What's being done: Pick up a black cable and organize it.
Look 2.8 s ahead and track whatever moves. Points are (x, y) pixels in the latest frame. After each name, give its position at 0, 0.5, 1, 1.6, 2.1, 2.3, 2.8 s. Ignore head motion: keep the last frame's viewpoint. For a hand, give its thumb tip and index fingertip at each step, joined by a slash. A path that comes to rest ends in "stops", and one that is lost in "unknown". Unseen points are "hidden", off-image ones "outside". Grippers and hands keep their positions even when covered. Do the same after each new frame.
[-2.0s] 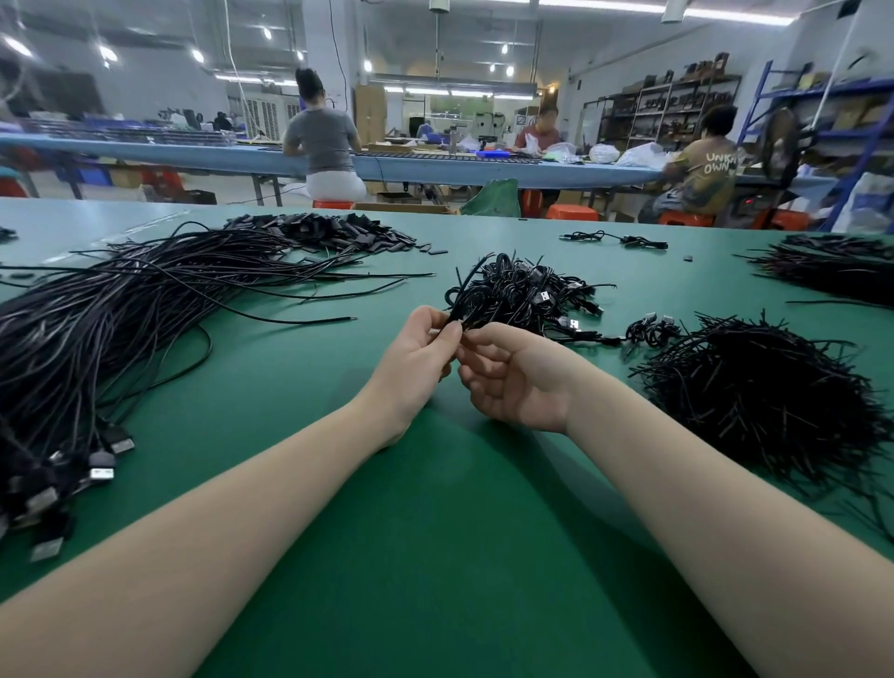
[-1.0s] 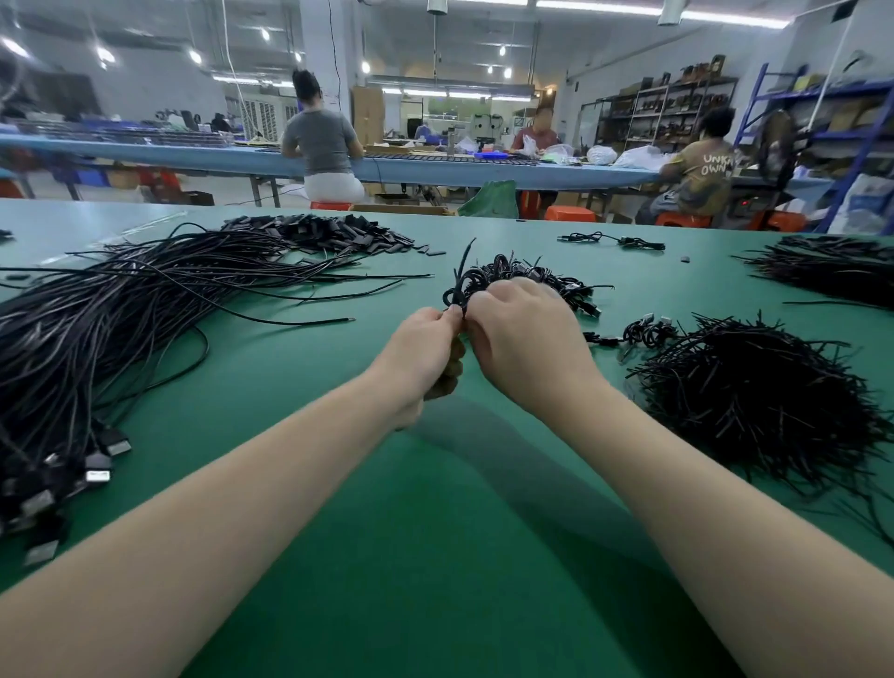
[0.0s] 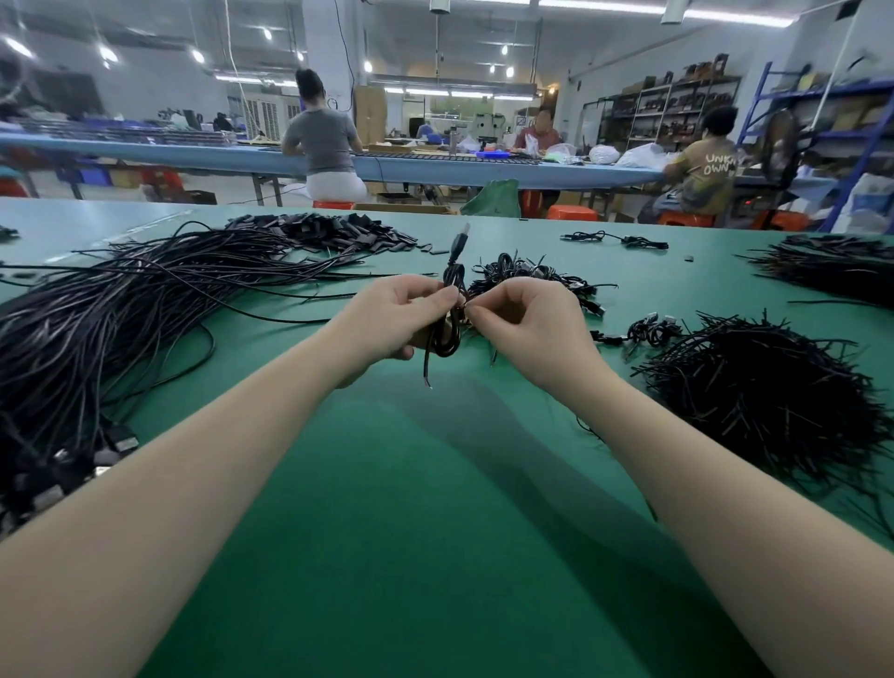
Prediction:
black USB cable: (451, 308) (467, 291) (459, 307) (461, 325) (447, 323) (445, 334) (504, 257)
left hand: (457, 286)/(462, 300) (448, 311)/(469, 285) (453, 313)/(454, 312) (452, 321)/(470, 287) (450, 329)/(455, 331) (441, 337)/(434, 331) (394, 337)/(418, 329)
right hand: (471, 305)/(470, 313) (486, 289)/(483, 296) (482, 318)/(482, 320) (478, 304)/(474, 306) (491, 325)/(487, 328) (474, 332)/(471, 333) (530, 220)/(537, 220)

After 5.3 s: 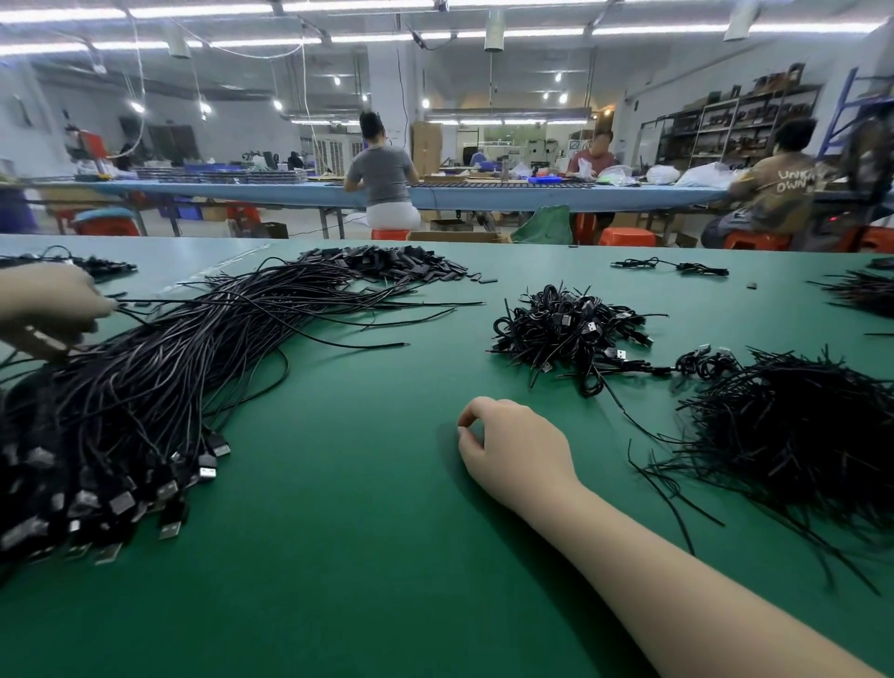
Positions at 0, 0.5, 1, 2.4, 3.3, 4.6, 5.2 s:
black USB cable: hidden hidden hidden (480, 391) (439, 332) (463, 294) (491, 308)
right hand: (463, 419)/(461, 420) (463, 419)/(461, 420) (462, 420)/(460, 419) (472, 387)/(460, 431) (493, 352)/(526, 389) (522, 342)/(547, 382) (510, 362)/(492, 374)

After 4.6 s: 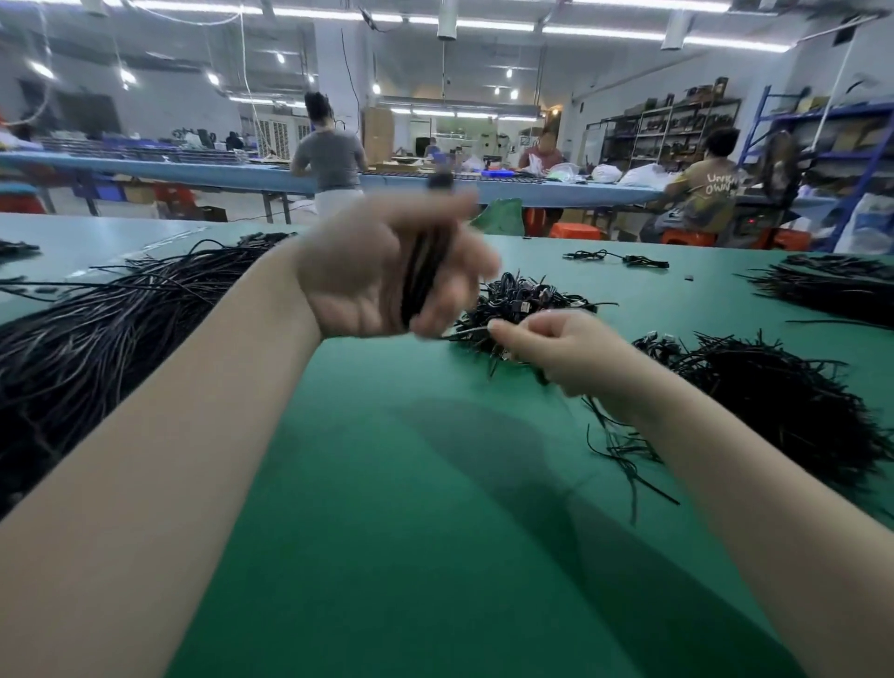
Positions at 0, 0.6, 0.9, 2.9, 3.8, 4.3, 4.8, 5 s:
black USB cable: (423, 273) (452, 290) (473, 328) (463, 324) (439, 338) (437, 350) (434, 342) (441, 356)
black twist tie: hidden hidden hidden hidden (614, 503) (608, 492) (447, 349) (437, 363)
left hand: (485, 201)/(501, 278) (472, 207)/(473, 238) (506, 257)/(517, 292) (528, 388)/(574, 377) (434, 350)/(415, 381) (436, 357)/(414, 387) (432, 354)/(428, 382) (443, 366)/(429, 385)
right hand: (484, 326)/(509, 367) (471, 347)/(453, 360) (492, 346)/(487, 345) (509, 353)/(511, 357) (633, 531)/(629, 502) (596, 501)/(608, 487) (458, 345)/(456, 342) (447, 360)/(446, 358)

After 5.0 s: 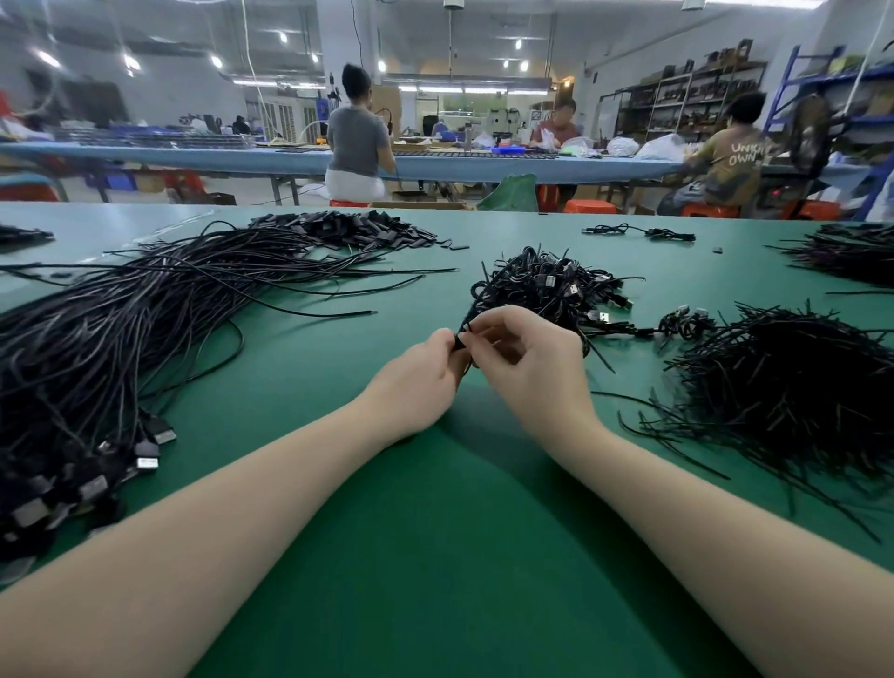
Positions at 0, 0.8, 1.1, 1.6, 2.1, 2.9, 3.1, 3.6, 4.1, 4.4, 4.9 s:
black USB cable: (462, 333) (466, 329) (468, 331) (501, 362) (486, 322) (466, 351) (464, 350) (460, 363) (471, 320) (471, 332) (477, 332)
black twist tie: (460, 340) (463, 340) (465, 342) (494, 349) (495, 336) (478, 345) (478, 344) (483, 344) (481, 318) (481, 332) (487, 331)
left hand: (465, 344)/(450, 364) (468, 339)/(450, 356) (472, 340)/(453, 358) (473, 373)/(457, 377) (487, 328)/(491, 328) (469, 327)/(465, 345) (466, 326)/(461, 345) (482, 343)/(467, 378) (475, 308)/(481, 300) (469, 313)/(475, 318) (475, 325)/(476, 323)
right hand: (470, 336)/(469, 334) (472, 333)/(469, 333) (471, 334)/(469, 335) (483, 328)/(485, 332) (494, 336)/(502, 344) (478, 345)/(493, 354) (480, 348)/(488, 355) (508, 344)/(508, 356) (488, 325)/(486, 327) (498, 339)/(500, 342) (496, 333)/(494, 339)

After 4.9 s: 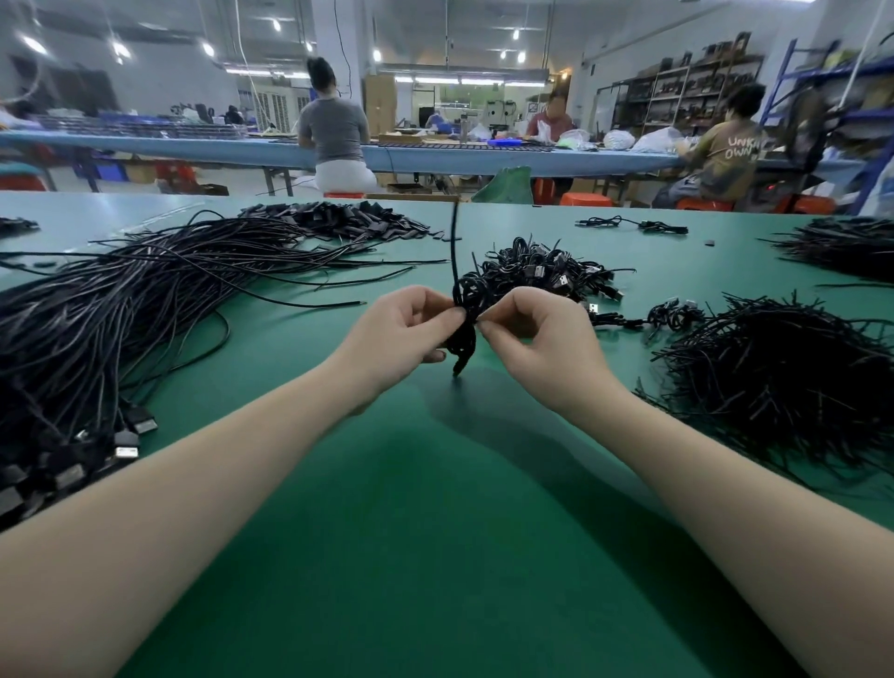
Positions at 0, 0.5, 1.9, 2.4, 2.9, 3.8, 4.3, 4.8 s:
black USB cable: hidden hidden hidden (6, 123) (453, 316) (427, 362) (400, 359) (372, 275)
left hand: (462, 314)/(463, 312) (453, 335)/(474, 303) unknown
right hand: (483, 323)/(481, 328) (489, 319)/(490, 326) (456, 366)/(451, 363) (455, 368)/(449, 364) (450, 251)/(507, 169) (442, 361)/(450, 390) (431, 371)/(461, 405) (404, 368)/(382, 395)

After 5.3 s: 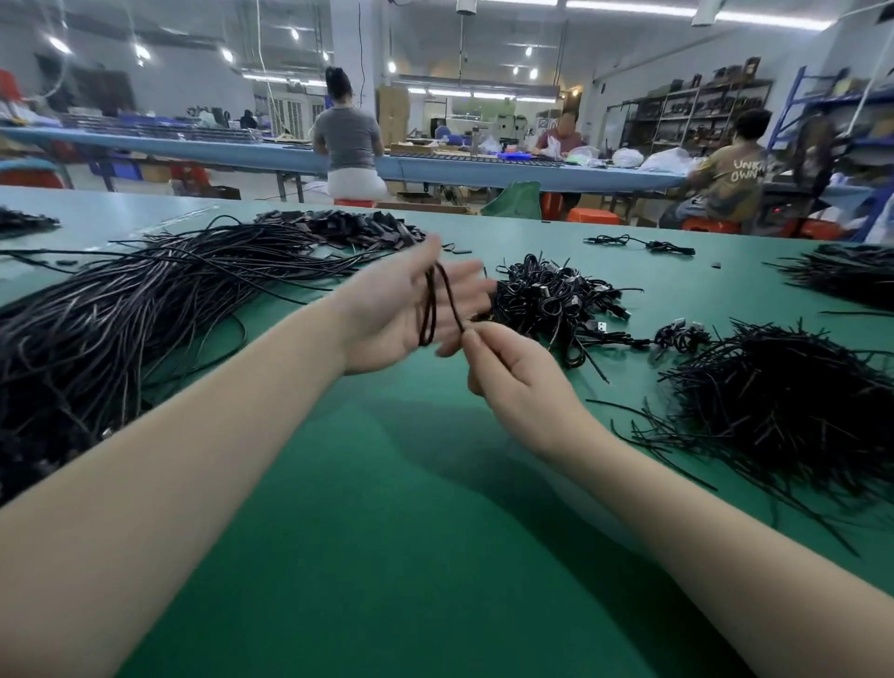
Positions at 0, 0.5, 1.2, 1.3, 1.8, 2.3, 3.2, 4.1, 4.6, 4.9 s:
black USB cable: (434, 302) (439, 357) (458, 339) (458, 339) (469, 344) (500, 341) (448, 318) (473, 343) (506, 361) (538, 398)
black twist tie: hidden hidden hidden hidden hidden hidden (621, 443) (477, 352) (479, 357) (529, 372)
left hand: (440, 239)/(493, 277) (476, 305)/(500, 364) (468, 281)/(473, 321) (471, 283)/(472, 331) (480, 290)/(489, 335) (470, 323)/(440, 251) (441, 326)/(423, 359) (476, 353)/(445, 375) (479, 360)/(463, 365) (524, 402)/(487, 397)
right hand: (461, 338)/(444, 363) (495, 307)/(490, 344) (470, 353)/(462, 344) (473, 354)/(462, 344) (444, 354)/(459, 381) (500, 351)/(510, 380) (588, 435)/(635, 426) (483, 345)/(491, 352) (487, 348)/(495, 350) (530, 349)/(545, 353)

